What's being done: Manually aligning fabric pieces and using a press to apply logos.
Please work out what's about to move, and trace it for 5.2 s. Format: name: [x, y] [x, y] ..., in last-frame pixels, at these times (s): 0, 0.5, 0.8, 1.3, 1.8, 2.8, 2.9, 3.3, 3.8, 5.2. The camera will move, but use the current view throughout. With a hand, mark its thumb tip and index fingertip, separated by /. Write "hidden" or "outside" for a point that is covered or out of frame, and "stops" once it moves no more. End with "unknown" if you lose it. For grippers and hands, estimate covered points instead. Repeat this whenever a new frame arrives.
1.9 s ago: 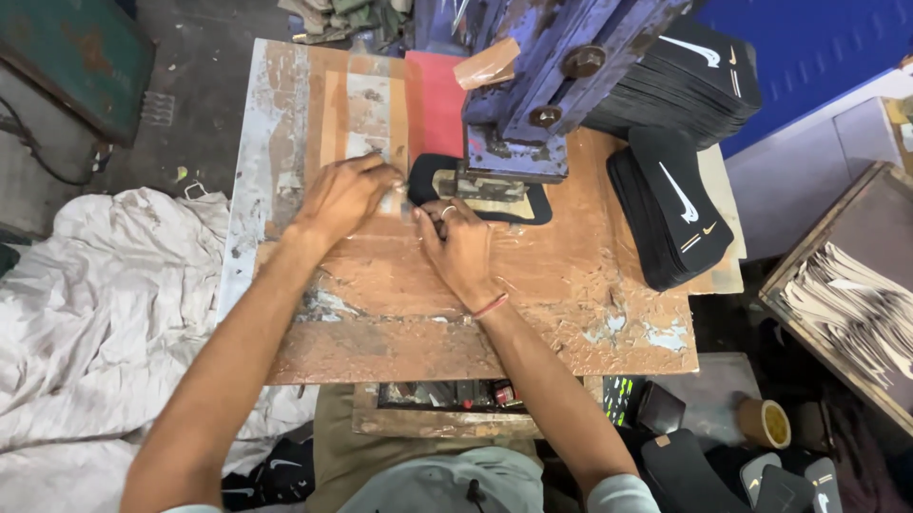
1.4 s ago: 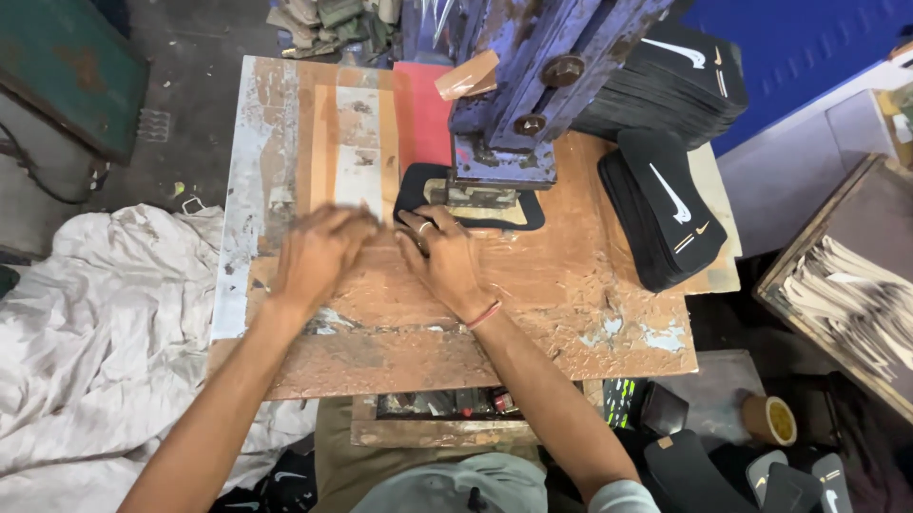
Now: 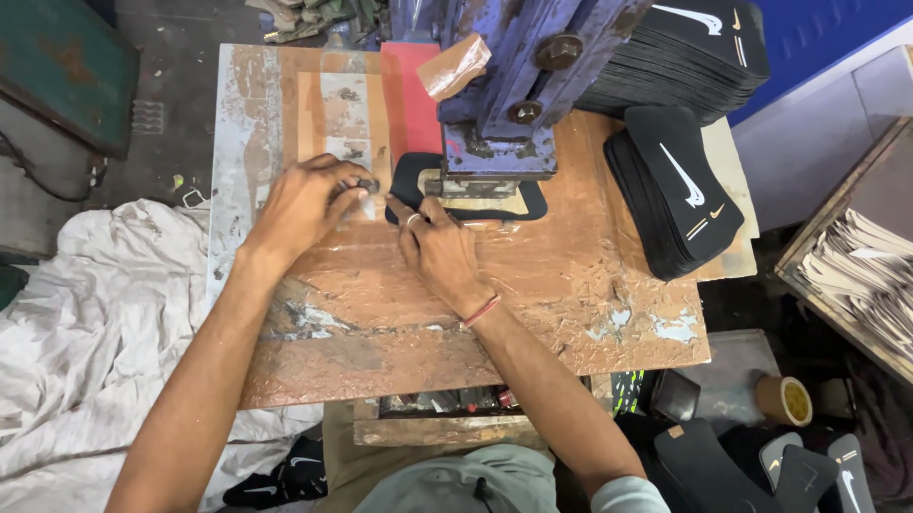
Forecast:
left hand: [364, 199]/[369, 181] [353, 180]/[355, 159] [371, 199]/[375, 179] [372, 201]/[374, 184] [373, 202]/[381, 184] [258, 161]/[242, 135] [252, 160]/[239, 136] [260, 159]/[253, 143] [271, 166]/[265, 154] [313, 118]/[301, 95]
right hand: [404, 227]/[389, 199] [398, 249]/[387, 207] [410, 261]/[408, 252] [406, 242]/[399, 205] [408, 242]/[401, 206] [308, 167]/[330, 181] [304, 173]/[332, 187] [302, 371]/[348, 374] [482, 349]/[498, 355] [681, 189]/[677, 195]

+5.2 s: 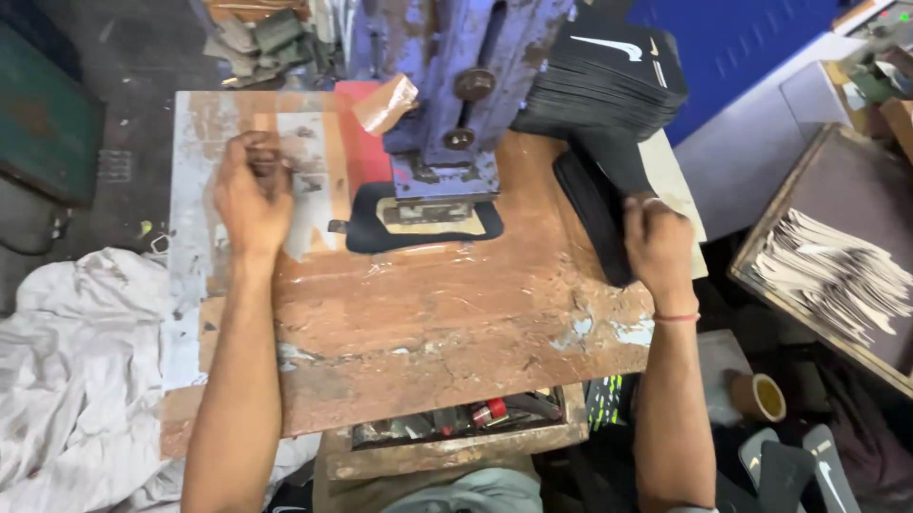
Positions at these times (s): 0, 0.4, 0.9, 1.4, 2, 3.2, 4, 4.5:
black fabric piece with white swoosh: [425, 217] [425, 217] [425, 217] [423, 214] [284, 143] [285, 130] [259, 157] [259, 157]
black fabric piece with white swoosh: [622, 192] [464, 328] [450, 311] [448, 315] [419, 209] stops
black fabric piece with white swoosh: hidden [617, 198] [617, 198] [617, 198] [617, 198] [617, 198] [483, 315] [462, 312]
left hand: [276, 158]/[262, 137] [291, 170]/[271, 139] [352, 198]/[334, 176] [369, 210]/[359, 184] [212, 143]/[212, 130] [210, 138]/[206, 126] [302, 358]/[260, 299] unknown
right hand: [632, 200]/[631, 206] [465, 369]/[471, 341] [426, 355]/[433, 328] [419, 361]/[429, 329] [361, 292]/[375, 226] [423, 370]/[424, 319] [502, 357]/[510, 330] [466, 336]/[476, 323]

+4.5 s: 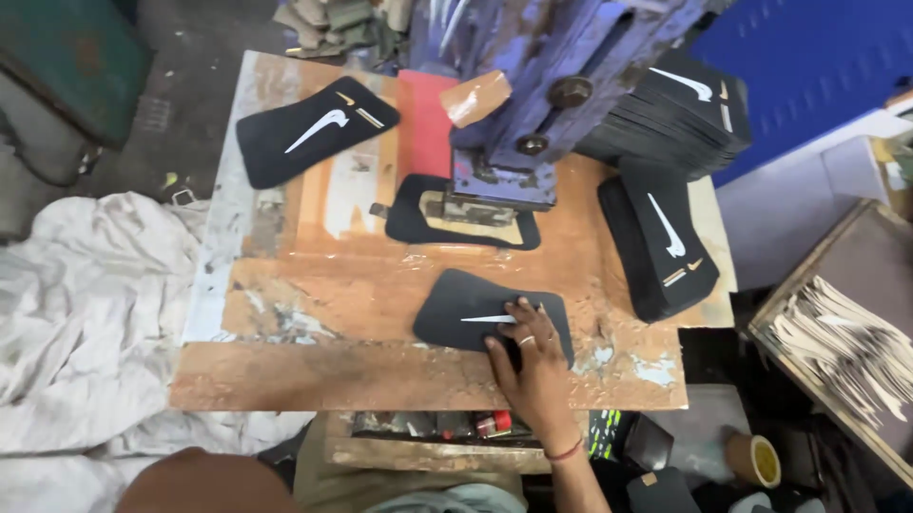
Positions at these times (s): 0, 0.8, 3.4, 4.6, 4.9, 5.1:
black fabric piece with white swoosh: [462, 215] [469, 218] [335, 135] stops
black fabric piece with white swoosh: [492, 319] [499, 323] [488, 323] [474, 222] stops
right hand: [490, 344]/[502, 333] [495, 344]/[503, 334] [487, 350]/[496, 333] [545, 267]/[547, 253] [540, 253]/[544, 240] [538, 255]/[542, 241]

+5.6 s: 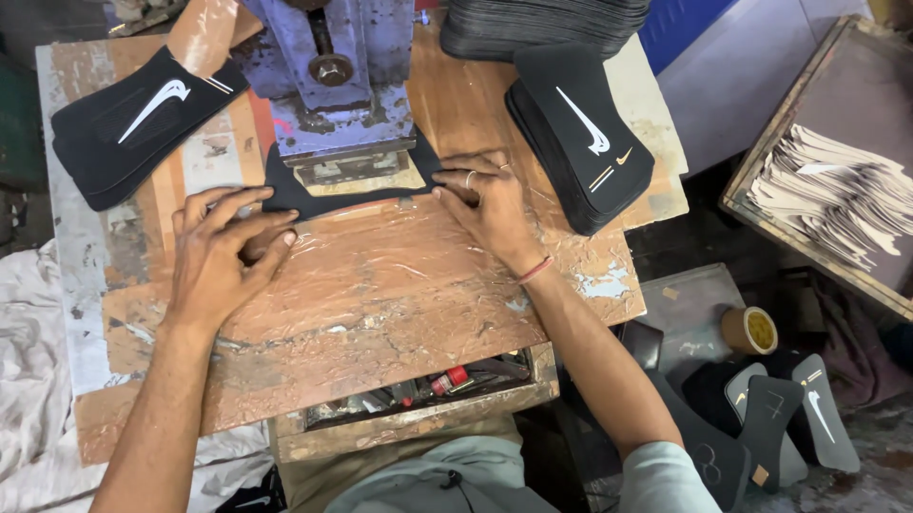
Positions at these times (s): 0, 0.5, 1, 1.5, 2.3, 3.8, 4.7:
left hand: [291, 243]/[289, 221] [291, 243]/[290, 218] [354, 231]/[348, 210] [395, 220]/[398, 214] [410, 206]/[403, 193] [411, 213]/[411, 206] [397, 356]/[390, 339]
right hand: [439, 192]/[437, 176] [439, 193]/[437, 177] [439, 194]/[440, 172] [461, 191]/[460, 175] [470, 169]/[477, 158] [467, 184]/[462, 173] [408, 218]/[428, 217]

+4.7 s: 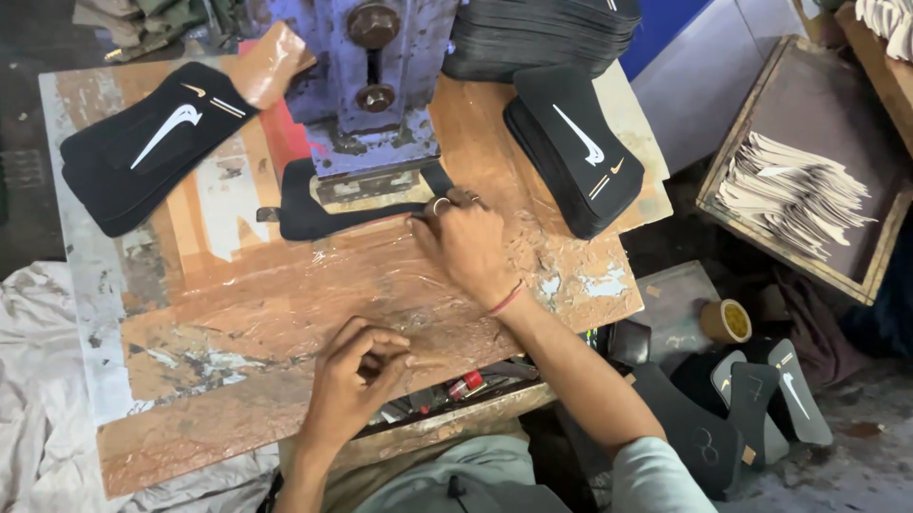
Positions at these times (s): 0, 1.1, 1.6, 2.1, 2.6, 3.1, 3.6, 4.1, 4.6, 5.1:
small dark metal guide tab: hidden [438, 227] [413, 218] stops
strip of brown tape: [422, 359] [421, 362] [418, 364] [418, 364] [421, 364] [421, 363] [423, 362] [424, 362] [419, 356] [420, 257]
left hand: [409, 358]/[402, 342] [415, 369]/[404, 344] [412, 369]/[401, 344] [417, 373]/[406, 346] [418, 372]/[406, 345] [418, 370]/[408, 345] [420, 370]/[409, 347] [420, 372]/[406, 349] [415, 366]/[398, 341] [424, 272]/[406, 244]
right hand: [412, 224]/[430, 223] [437, 238]/[442, 229] [410, 227]/[419, 219] [402, 220]/[420, 196] [404, 222]/[415, 208] [403, 223]/[411, 211] [401, 221]/[408, 205] [424, 224]/[408, 212] [427, 226]/[415, 217] [436, 265]/[441, 226]

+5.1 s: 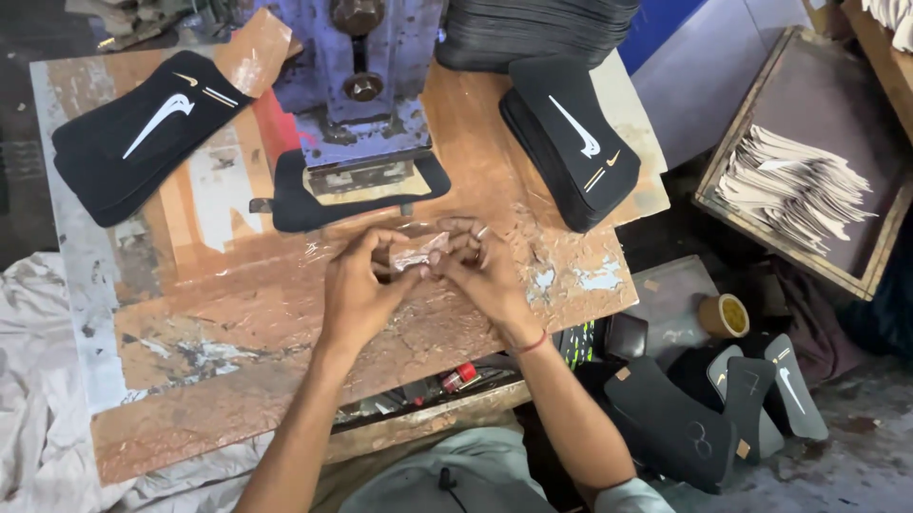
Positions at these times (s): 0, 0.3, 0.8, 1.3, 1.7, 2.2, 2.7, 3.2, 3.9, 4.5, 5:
black fabric piece with white swoosh: [154, 128] [154, 128] [154, 128] [154, 128] [154, 128] [154, 128] [154, 128] [154, 128] [149, 135] [143, 137] [122, 147]
black fabric piece with white swoosh: [575, 131] [575, 131] [575, 131] [575, 131] [575, 131] [575, 131] [575, 131] [575, 131] [563, 143] [418, 304] [411, 296]
strip of brown tape: [418, 254] [420, 223] [411, 215] [415, 214] [416, 212] hidden hidden hidden hidden hidden hidden
left hand: [422, 269]/[404, 241] [402, 222]/[400, 218] [392, 211]/[381, 200] [399, 220]/[379, 215] [415, 253]/[398, 206] [426, 272]/[415, 229] [409, 332]/[399, 297] [214, 193]/[138, 118] [181, 176]/[101, 147] [176, 182]/[110, 146] [199, 164]/[148, 118]
right hand: [434, 262]/[439, 223] [435, 231]/[438, 202] [425, 204]/[435, 193] [430, 224]/[441, 194] [426, 247]/[431, 198] [439, 269]/[415, 222] [457, 262]/[452, 250] [443, 311]/[441, 277] [543, 178]/[577, 147] [411, 351]/[417, 314] [390, 345]/[394, 312]

